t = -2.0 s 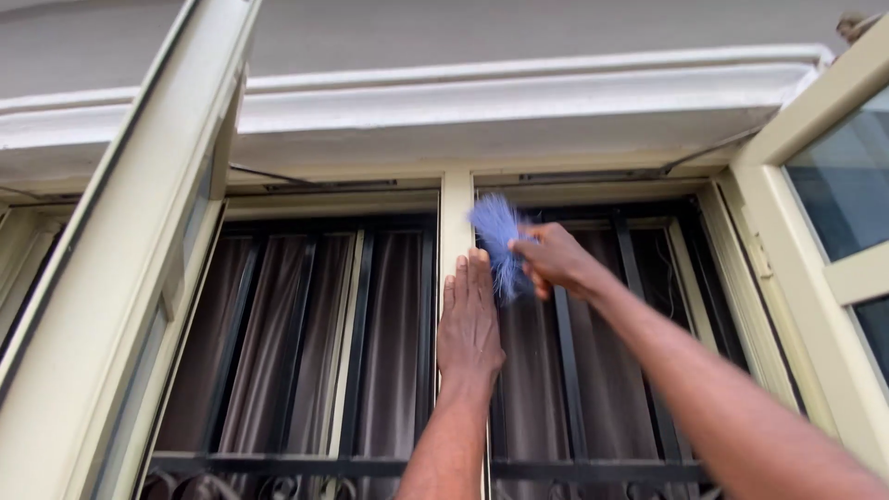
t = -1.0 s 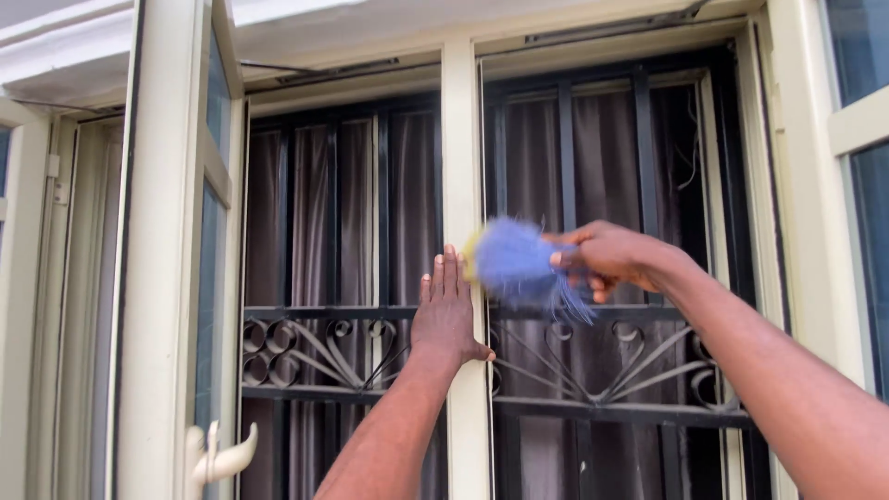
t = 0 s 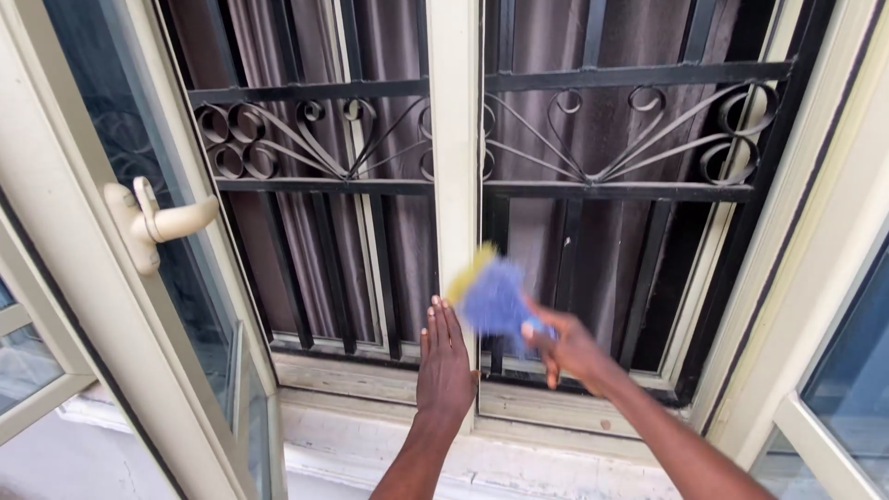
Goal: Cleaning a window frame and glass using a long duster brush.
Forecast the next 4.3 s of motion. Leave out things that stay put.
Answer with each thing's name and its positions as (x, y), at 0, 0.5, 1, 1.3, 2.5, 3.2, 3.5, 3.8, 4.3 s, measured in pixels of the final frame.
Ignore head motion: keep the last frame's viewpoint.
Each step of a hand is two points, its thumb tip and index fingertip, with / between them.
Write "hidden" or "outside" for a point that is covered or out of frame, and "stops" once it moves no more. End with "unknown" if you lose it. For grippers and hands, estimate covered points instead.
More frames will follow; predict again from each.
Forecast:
blue and yellow duster brush: (496, 296) (493, 433) (505, 405) (519, 360) outside outside outside outside outside
left hand: (470, 370)/(442, 301) (452, 403)/(462, 349) (460, 392)/(470, 367) (483, 330)/(495, 317) outside outside outside outside outside
right hand: (531, 335)/(531, 298) (519, 418)/(512, 400) (534, 403)/(528, 381) (543, 364)/(537, 343) outside outside outside outside outside

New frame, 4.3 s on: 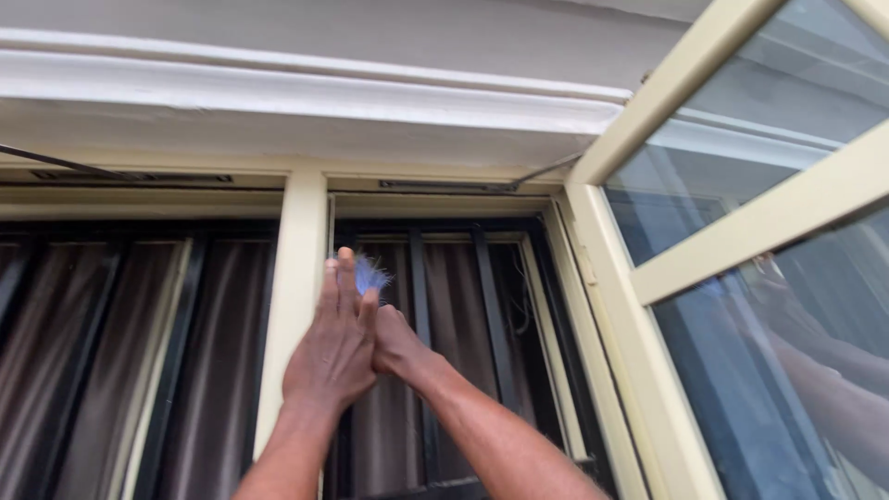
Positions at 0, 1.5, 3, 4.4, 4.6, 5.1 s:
blue and yellow duster brush: (367, 282) (430, 384) (429, 457) outside (514, 464) (428, 487)
left hand: (364, 347)/(372, 285) (351, 388)/(351, 371) (449, 492)/outside outside/(542, 491) outside/(477, 454) outside
right hand: (361, 324)/(359, 293) (477, 431)/(468, 378) (465, 495)/(474, 439) (549, 451)/(572, 435) (528, 424)/(561, 449) outside

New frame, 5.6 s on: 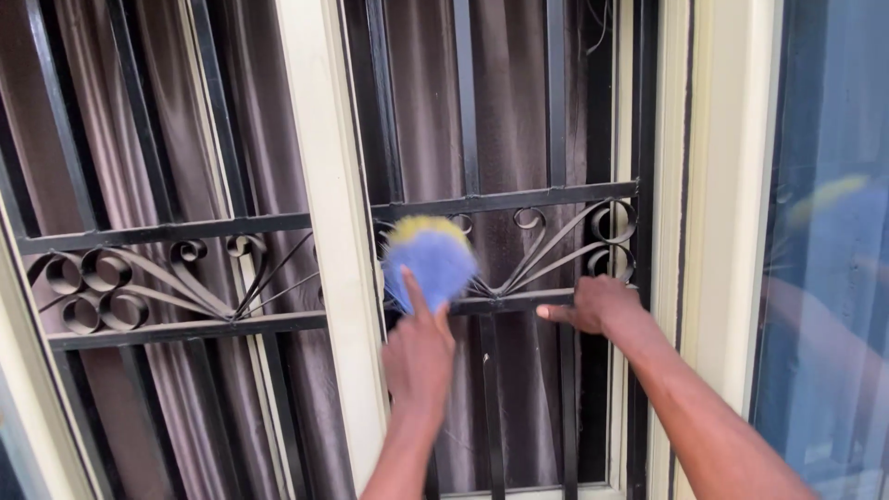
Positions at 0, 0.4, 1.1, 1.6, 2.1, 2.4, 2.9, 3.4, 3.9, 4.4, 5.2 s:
blue and yellow duster brush: (428, 264) (427, 250) (448, 328) (434, 310) (459, 365) (472, 373) (449, 492) outside outside outside (623, 375)
left hand: (451, 312)/(406, 276) (445, 307)/(404, 265) (473, 384)/(430, 339) (454, 356)/(407, 323) (476, 411)/(432, 375) (491, 415)/(443, 387) outside/(426, 484) outside outside outside (601, 347)/(586, 326)
right hand: (545, 314)/(582, 296) (543, 321)/(589, 299) (554, 332)/(589, 298) (576, 334)/(599, 309) (566, 332)/(596, 304) (553, 346)/(587, 288) (475, 462)/(511, 497) outside outside outside (623, 381)/(653, 356)

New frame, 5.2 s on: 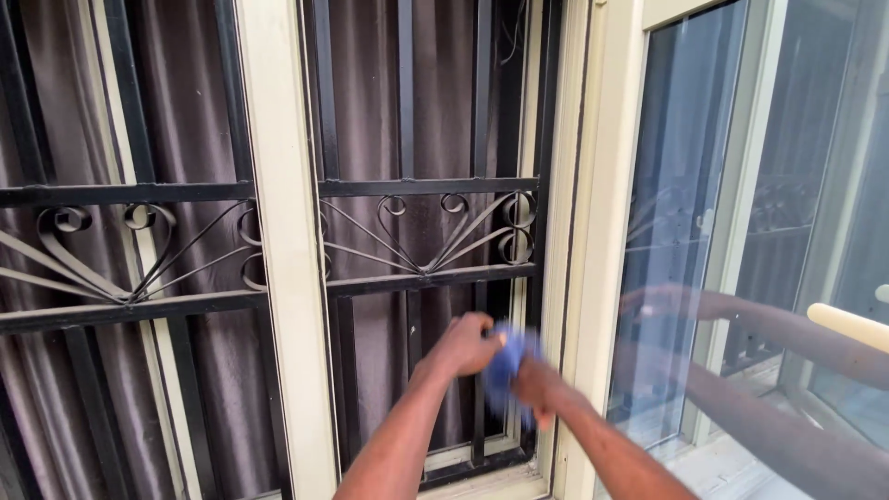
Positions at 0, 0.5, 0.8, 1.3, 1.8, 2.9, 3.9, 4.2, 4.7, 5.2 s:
blue and yellow duster brush: (511, 364) (513, 246) (507, 263) (502, 192) (503, 123) (506, 67) outside outside outside outside
cream-framed glass window sash: (743, 236) (743, 236) (743, 236) (743, 236) (743, 236) (691, 21) (731, 115) (842, 61) outside (767, 75)
left hand: (500, 337)/(486, 321) (492, 272)/(477, 277) (503, 262)/(492, 290) (522, 182)/(526, 217) (508, 145)/(516, 150) (495, 85)/(485, 74) (615, 16)/outside outside outside outside
right hand: (512, 369)/(533, 345) (518, 261)/(532, 238) (520, 251)/(532, 258) (519, 239)/(534, 198) (523, 127)/(526, 124) (514, 73)/(513, 49) outside outside outside outside

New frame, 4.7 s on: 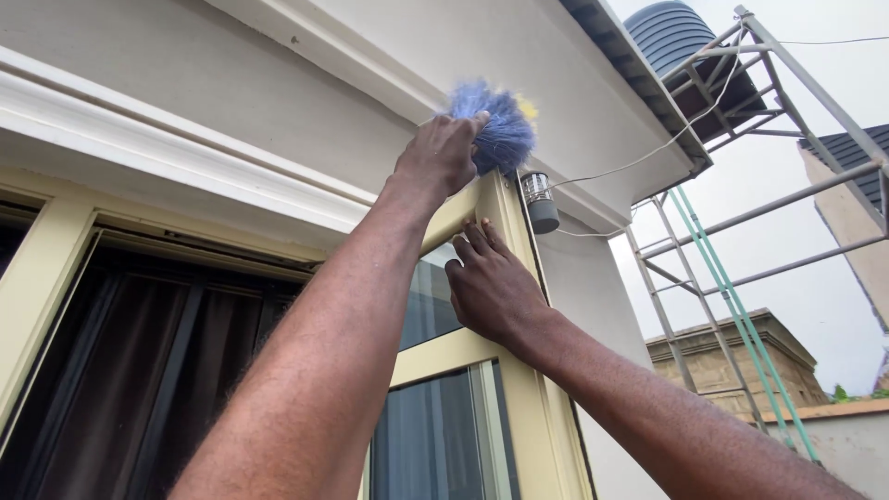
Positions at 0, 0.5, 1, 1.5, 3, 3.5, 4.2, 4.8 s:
blue and yellow duster brush: (490, 128) (328, 327) (283, 264) (301, 234) (391, 160) (341, 215) (380, 240) (381, 267)
cream-framed glass window sash: (458, 396) (402, 416) (410, 392) (385, 371) (381, 398) (390, 389) (398, 403) (404, 407)
left hand: (454, 148)/(481, 115) (311, 302)/(314, 311) (293, 273)/(292, 263) (310, 305)/(309, 301) (338, 296)/(336, 289) (337, 259)/(356, 268) (396, 271)/(371, 274) (396, 302)/(348, 292)
right hand: (454, 288)/(461, 272) (326, 338)/(329, 278) (318, 280)/(298, 249) (338, 213)/(318, 199) (378, 185)/(407, 179) (352, 258)/(375, 249) (442, 274)/(435, 231) (440, 268)/(426, 224)

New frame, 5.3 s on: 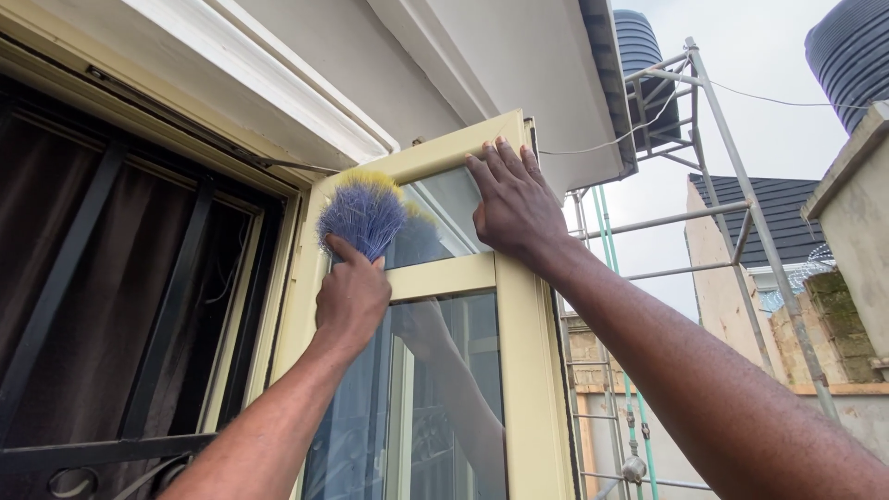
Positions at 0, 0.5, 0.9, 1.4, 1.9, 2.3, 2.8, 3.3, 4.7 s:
blue and yellow duster brush: (364, 217) (337, 216) (373, 229) (394, 234) (400, 224) (386, 227) (424, 181) (469, 182) (480, 362)
cream-framed glass window sash: (414, 347) (401, 350) (405, 363) (435, 367) (436, 363) (435, 351) (428, 323) (432, 333) (449, 373)
left hand: (384, 257)/(326, 234) (362, 265)/(303, 234) (393, 281)/(339, 236) (406, 282)/(354, 244) (421, 272)/(368, 238) (404, 270)/(354, 237) (433, 229)/(378, 196) (449, 254)/(430, 218) (420, 436)/(426, 347)
right hand: (489, 202)/(477, 149) (484, 210)/(464, 161) (451, 223)/(447, 190) (475, 225)/(455, 190) (489, 234)/(435, 211) (505, 197)/(480, 170) (452, 219)/(456, 170) (431, 285)/(407, 230) (472, 347)/(462, 302)

